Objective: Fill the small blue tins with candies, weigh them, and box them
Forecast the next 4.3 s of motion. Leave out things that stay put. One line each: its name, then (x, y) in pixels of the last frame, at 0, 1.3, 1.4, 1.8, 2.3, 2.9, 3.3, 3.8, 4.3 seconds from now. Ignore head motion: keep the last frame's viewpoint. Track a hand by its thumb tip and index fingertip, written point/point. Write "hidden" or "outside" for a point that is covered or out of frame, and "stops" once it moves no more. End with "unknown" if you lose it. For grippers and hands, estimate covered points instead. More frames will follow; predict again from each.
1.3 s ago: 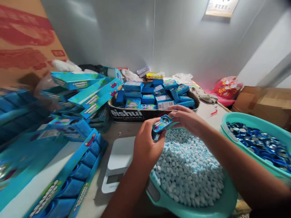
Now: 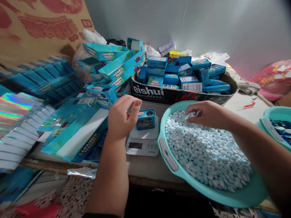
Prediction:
small blue candy tin: (145, 119) (157, 107) (170, 113) (170, 122) (167, 110) (147, 111) (145, 116) (145, 119) (145, 119)
left hand: (140, 102)/(142, 106) (157, 113)/(160, 101) (165, 118)/(175, 110) (167, 124)/(178, 115) (170, 121)/(180, 118) (149, 115)/(146, 100) (150, 115)/(146, 96) (140, 107)/(123, 83) (132, 98)/(130, 92)
right hand: (186, 119)/(185, 117) (180, 99)/(172, 108) (183, 97)/(173, 106) (173, 111)/(172, 111) (180, 101)/(172, 105) (173, 118)/(171, 117) (176, 131)/(171, 126) (183, 125)/(182, 127) (182, 119)/(182, 122)

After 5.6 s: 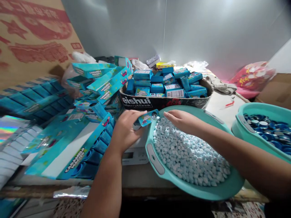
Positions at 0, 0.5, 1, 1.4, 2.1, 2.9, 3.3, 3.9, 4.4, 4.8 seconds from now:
small blue candy tin: (147, 119) (131, 127) stops
left hand: (145, 124)/(146, 111) (128, 129)/(132, 116) (109, 118)/(115, 108) (105, 116)/(113, 111) (113, 113)/(116, 108) (115, 112)/(118, 109) (118, 113)/(121, 110) (133, 119)/(136, 111) (156, 131)/(155, 118) (157, 130)/(158, 123)
right hand: (162, 114)/(167, 124) (163, 140)/(158, 133) (162, 134)/(159, 131) (164, 145)/(163, 142) (171, 141)/(173, 143) (159, 131)/(159, 133) (158, 131)/(157, 131) (159, 134)/(159, 134) (160, 128)/(159, 130) (159, 129)/(158, 133)

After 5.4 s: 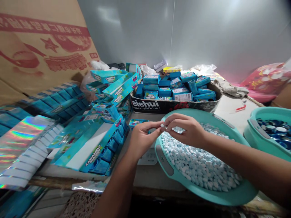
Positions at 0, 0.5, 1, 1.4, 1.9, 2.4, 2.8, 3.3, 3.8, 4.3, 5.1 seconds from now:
small blue candy tin: (137, 124) (137, 124) (137, 124) (137, 124) (137, 124) (137, 124) (141, 127) (152, 120) (155, 121) (158, 122) (151, 121)
single pale candy: (162, 126) (141, 116) (143, 120) hidden hidden hidden hidden hidden hidden hidden hidden
left hand: (164, 129)/(164, 123) (141, 118)/(143, 114) (143, 121)/(144, 118) (137, 118)/(138, 112) (126, 115)/(127, 110) (140, 116)/(138, 111) (145, 128)/(143, 115) (153, 127)/(161, 119) (159, 131)/(165, 124) (161, 131)/(168, 125) (154, 124)/(151, 113)
right hand: (168, 129)/(167, 134) (168, 128)/(168, 131) (167, 127)/(167, 130) (167, 127)/(166, 129) (170, 139)/(166, 137) (173, 139)/(174, 139) (170, 134)/(166, 132) (168, 114)/(165, 120) (165, 123)/(164, 122) (166, 126)/(164, 122) (173, 125)/(166, 121)

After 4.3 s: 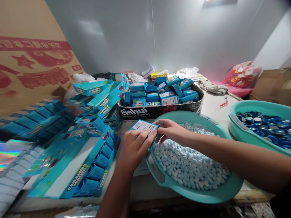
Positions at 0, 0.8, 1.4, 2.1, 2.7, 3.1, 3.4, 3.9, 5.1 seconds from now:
small blue candy tin: (145, 130) (138, 129) (133, 138) (133, 138) (134, 133) (114, 135) (65, 125) (77, 128) (89, 128)
left hand: (150, 138)/(155, 131) (143, 132)/(138, 121) (129, 129)/(121, 117) (114, 126)/(107, 119) (145, 131)/(139, 129) (124, 130)/(123, 125) (78, 120)/(77, 115) (90, 122)/(85, 117) (99, 122)/(96, 116)
right hand: (154, 132)/(152, 128) (162, 130)/(155, 127) (161, 144)/(155, 142) (172, 137)/(171, 139) (163, 135)/(162, 136) (163, 134)/(161, 134) (160, 138)/(158, 138) (159, 136)/(157, 136) (164, 121)/(163, 125)

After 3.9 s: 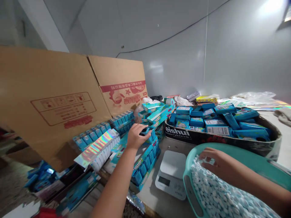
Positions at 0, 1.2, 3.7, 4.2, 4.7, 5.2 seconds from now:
small blue candy tin: hidden hidden (205, 144) (209, 147) (208, 142) (211, 145)
handful of blue and white candies: hidden hidden hidden hidden (223, 169) (231, 167)
left hand: (151, 130)/(149, 126) (154, 132)/(152, 127) (208, 152)/(203, 139) (213, 156)/(213, 141) (208, 148)/(205, 133) (209, 152)/(207, 141)
right hand: (201, 162)/(198, 162) (207, 149)/(206, 152) unknown

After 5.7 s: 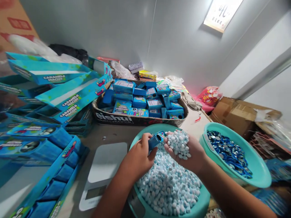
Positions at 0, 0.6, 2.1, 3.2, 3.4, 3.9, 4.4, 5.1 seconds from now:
small blue candy tin: (156, 140) (158, 149) (159, 147) (156, 150) (155, 150) (154, 148) (155, 148) (154, 145)
handful of blue and white candies: (179, 144) (173, 134) (169, 136) (168, 134) (167, 136) (163, 137) (164, 139) hidden
left hand: (155, 148)/(152, 139) (155, 156)/(163, 139) (163, 154)/(161, 141) (165, 154)/(162, 142) (165, 154)/(161, 142) (163, 150)/(160, 139) (164, 149)/(159, 139) (160, 146)/(157, 137)
right hand: (174, 134)/(170, 134) (174, 124)/(171, 121) (175, 122)/(172, 130) (174, 121)/(170, 132) (173, 122)/(169, 132) (170, 126)/(167, 131) (175, 123)/(169, 136) (181, 121)/(166, 132)

